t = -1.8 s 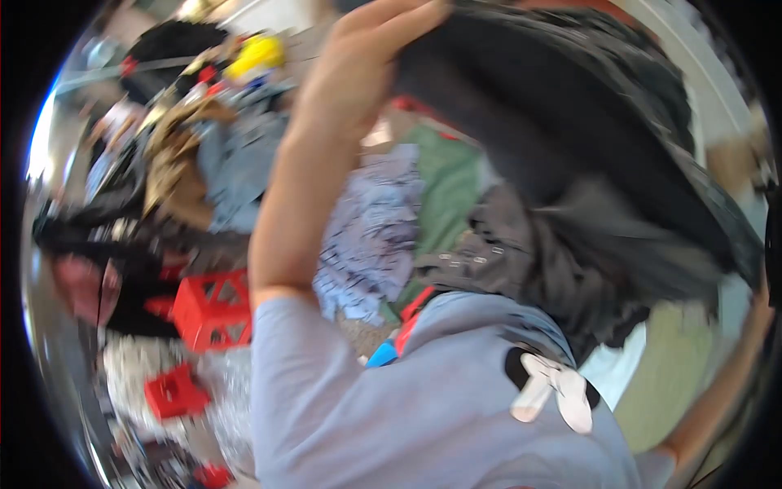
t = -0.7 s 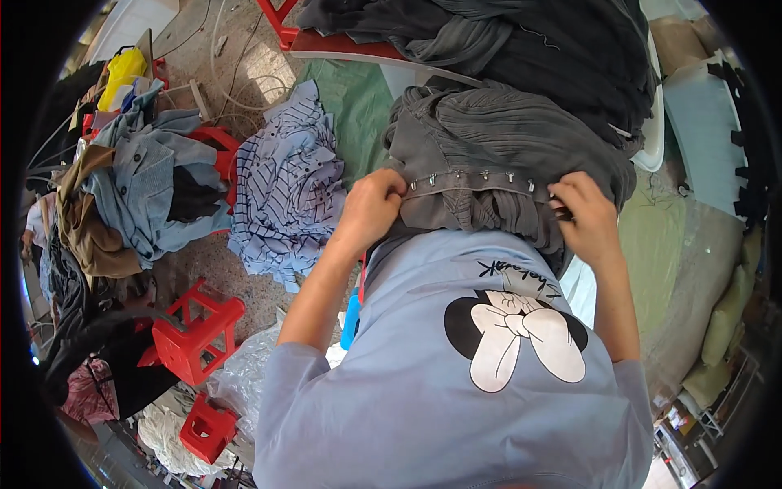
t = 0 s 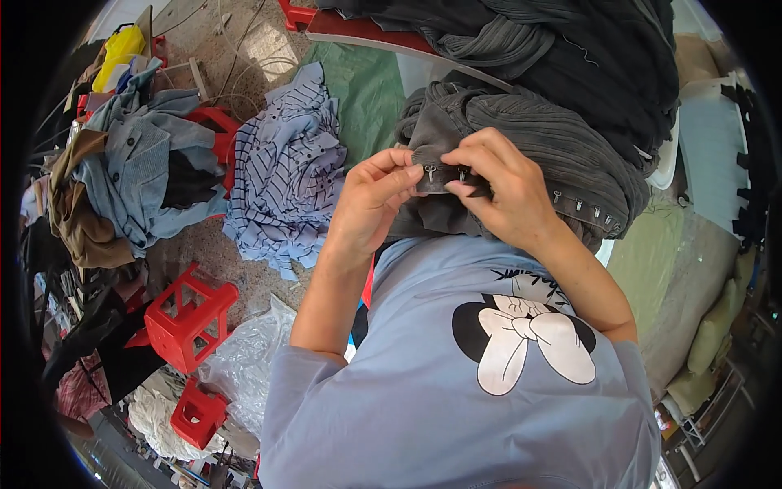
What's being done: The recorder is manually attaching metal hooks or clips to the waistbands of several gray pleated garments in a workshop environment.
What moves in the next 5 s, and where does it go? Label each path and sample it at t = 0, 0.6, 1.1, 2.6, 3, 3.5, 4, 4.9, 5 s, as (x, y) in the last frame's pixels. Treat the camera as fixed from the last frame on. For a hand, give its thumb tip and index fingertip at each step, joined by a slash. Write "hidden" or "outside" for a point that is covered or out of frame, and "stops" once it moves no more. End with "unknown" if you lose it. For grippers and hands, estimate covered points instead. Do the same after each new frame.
gray pleated garment with metal hooks: (532, 141) (528, 130) (516, 132) stops
small black thread snips: (468, 178) hidden hidden (468, 167) (464, 169) (458, 171) (451, 175) stops
left hand: (417, 171)/(418, 162) (417, 168)/(419, 151) (423, 174)/(426, 160) (428, 177)/(430, 159) (437, 178)/(442, 174) (430, 162)/(435, 170) stops
right hand: (461, 182)/(456, 164) (452, 163)/(455, 160) (452, 180)/(450, 166) (452, 179)/(450, 163) (451, 171)/(454, 160) (459, 176)/(465, 163) (457, 181)/(464, 169) stops

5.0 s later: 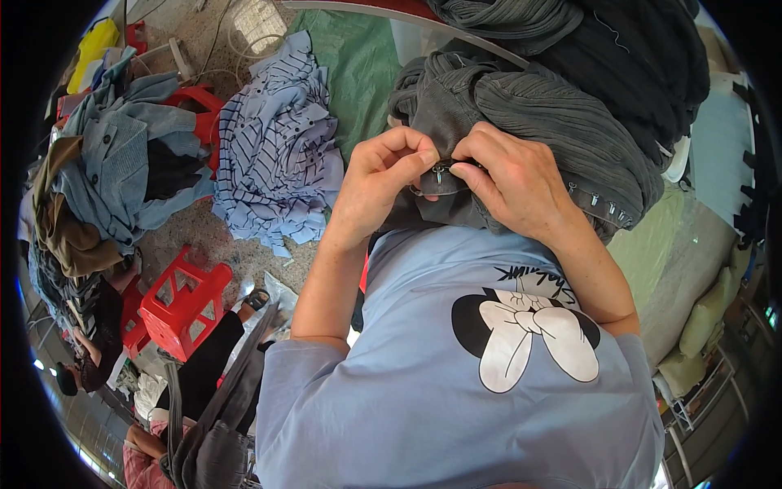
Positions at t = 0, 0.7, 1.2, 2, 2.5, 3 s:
gray pleated garment with metal hooks: (538, 125) (541, 127) (541, 126) (395, 227) stops
bundle of dark gray pleated garments: hidden hidden hidden (63, 367) (63, 367) (448, 171)
small black thread snips: (452, 163) hidden hidden (717, 132) (687, 201) hidden
left hand: (430, 152)/(434, 159) (433, 150)/(438, 157) (436, 151)/(441, 160) (216, 311)/(193, 325) (480, 191)/(549, 249) (525, 233)/(554, 187)
right hand: (457, 170)/(469, 160) (459, 163)/(462, 156) (463, 154)/(462, 151) (736, 117)/(723, 74) (707, 206)/(696, 172) (657, 193)/(685, 179)

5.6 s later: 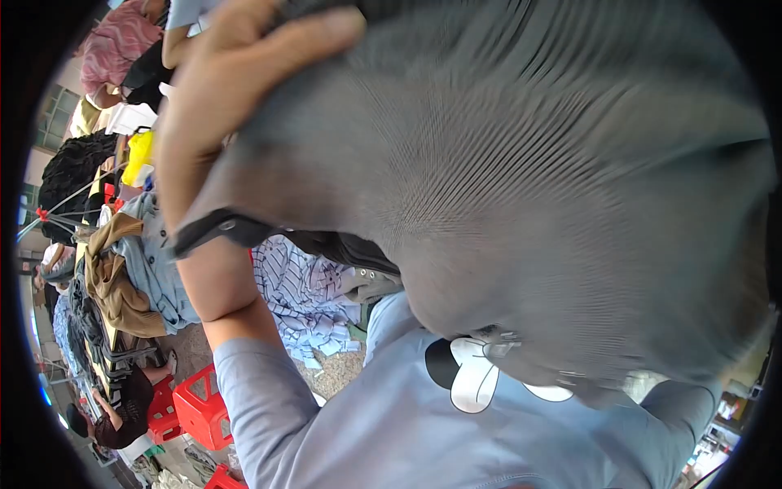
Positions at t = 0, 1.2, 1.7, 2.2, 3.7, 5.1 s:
gray pleated garment with metal hooks: (513, 171) (496, 201) (492, 148) (499, 120) (480, 172) (481, 183)
small black thread snips: hidden (560, 270) (625, 219) hidden (488, 207) (446, 233)
left hand: (305, 49)/(321, 33) (399, 155)/(426, 145) outside (210, 17)/outside (414, 248)/(391, 183) (419, 223)/(421, 229)
right hand: (745, 142)/(738, 114) (550, 269)/(554, 243) (605, 210)/(623, 191) (728, 200)/(732, 186) (459, 225)/(454, 216) (458, 239)/(461, 226)

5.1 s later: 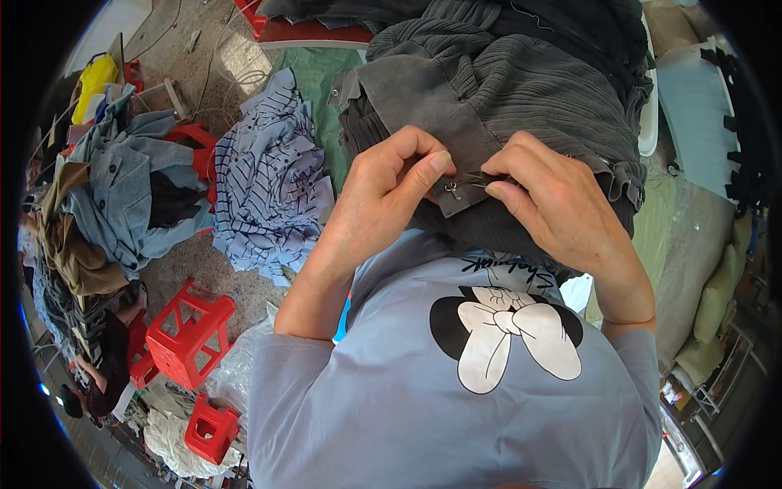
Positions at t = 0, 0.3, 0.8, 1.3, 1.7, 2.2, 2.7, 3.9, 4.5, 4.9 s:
gray pleated garment with metal hooks: (507, 110) (509, 108) (514, 104) (508, 101) (506, 101) (505, 107) (519, 101) (522, 98) (514, 109) (517, 102)
small black thread snips: (479, 178) (497, 171) (512, 166) (468, 171) (463, 178) (523, 166) (520, 165) (502, 164) (543, 142) (563, 134)
left hand: (442, 157)/(442, 163) (427, 151)/(431, 164) (448, 186)/(441, 184) (436, 158)/(438, 164) (444, 167)/(439, 172) (318, 112)/(309, 99) (468, 178)/(469, 168) (466, 166)/(466, 162) (319, 117)/(312, 112) (491, 186)/(498, 167)
right hand: (494, 189)/(500, 173) (504, 181)/(504, 163) (508, 174)/(506, 162) (484, 183)/(490, 169) (482, 185)/(488, 176) (528, 171)/(524, 159) (530, 168)/(525, 158) (513, 172)/(519, 165) (550, 144)/(534, 143) (574, 125)/(550, 126)

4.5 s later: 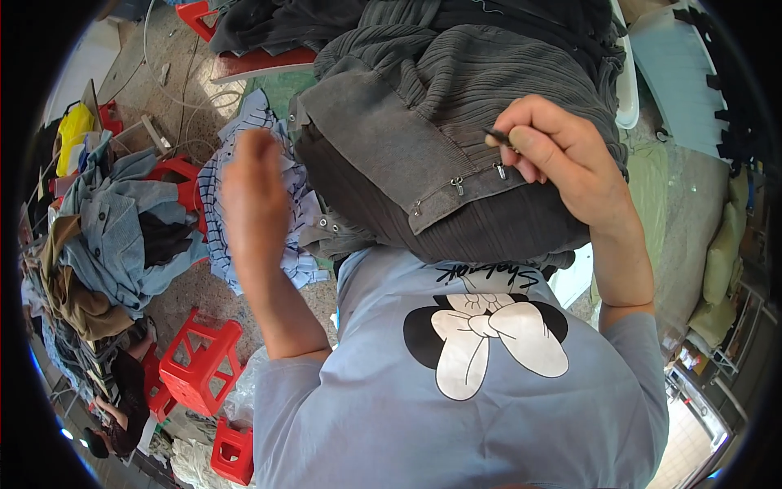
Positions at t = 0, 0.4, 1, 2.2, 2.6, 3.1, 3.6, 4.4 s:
gray pleated garment with metal hooks: (464, 108) (467, 99) (481, 95) (469, 93) (467, 84) (465, 88) (473, 106) (480, 120)
small black thread snips: (501, 138) (522, 125) (511, 151) (494, 148) (466, 161) (462, 169) (504, 130) (518, 164)
left hand: (276, 147)/(270, 142) (457, 191)/(460, 170) (457, 158)/(457, 156) (440, 155)/(441, 149) (437, 154)/(438, 149) (428, 153)/(431, 148) (411, 200)/(412, 155) (427, 217)/(444, 190)
right hand: (508, 140)/(492, 141) (533, 114)/(507, 119) (518, 158)/(521, 146) (520, 152)/(523, 136) (488, 165)/(487, 149) (481, 168)/(481, 158) (506, 132)/(498, 124) (521, 174)/(520, 164)

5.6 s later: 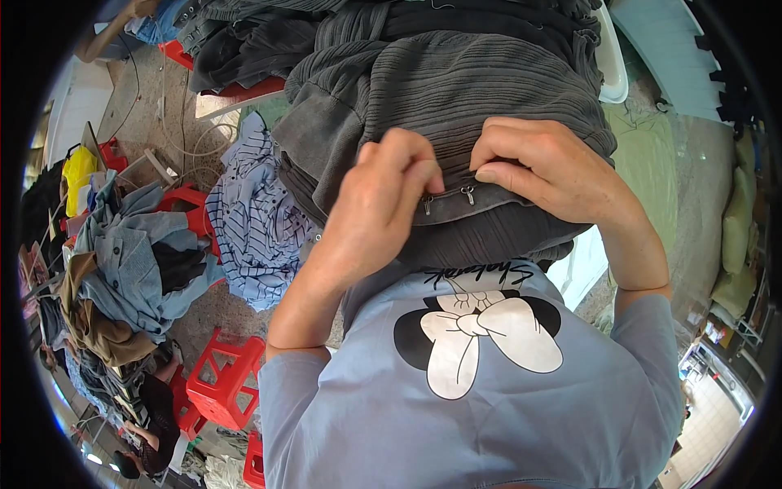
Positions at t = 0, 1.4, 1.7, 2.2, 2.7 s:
gray pleated garment with metal hooks: (446, 116) (479, 98) stops
small black thread snips: (477, 174) (533, 158) stops
left hand: (422, 171)/(422, 171) (489, 171)/(488, 160) (489, 160)/(489, 156) (411, 120)/(412, 113) (426, 160)/(477, 131)
right hand: (483, 172)/(485, 164) (541, 165)/(542, 160) (537, 176)/(541, 168) (543, 166)/(544, 162) (538, 167)/(538, 161)

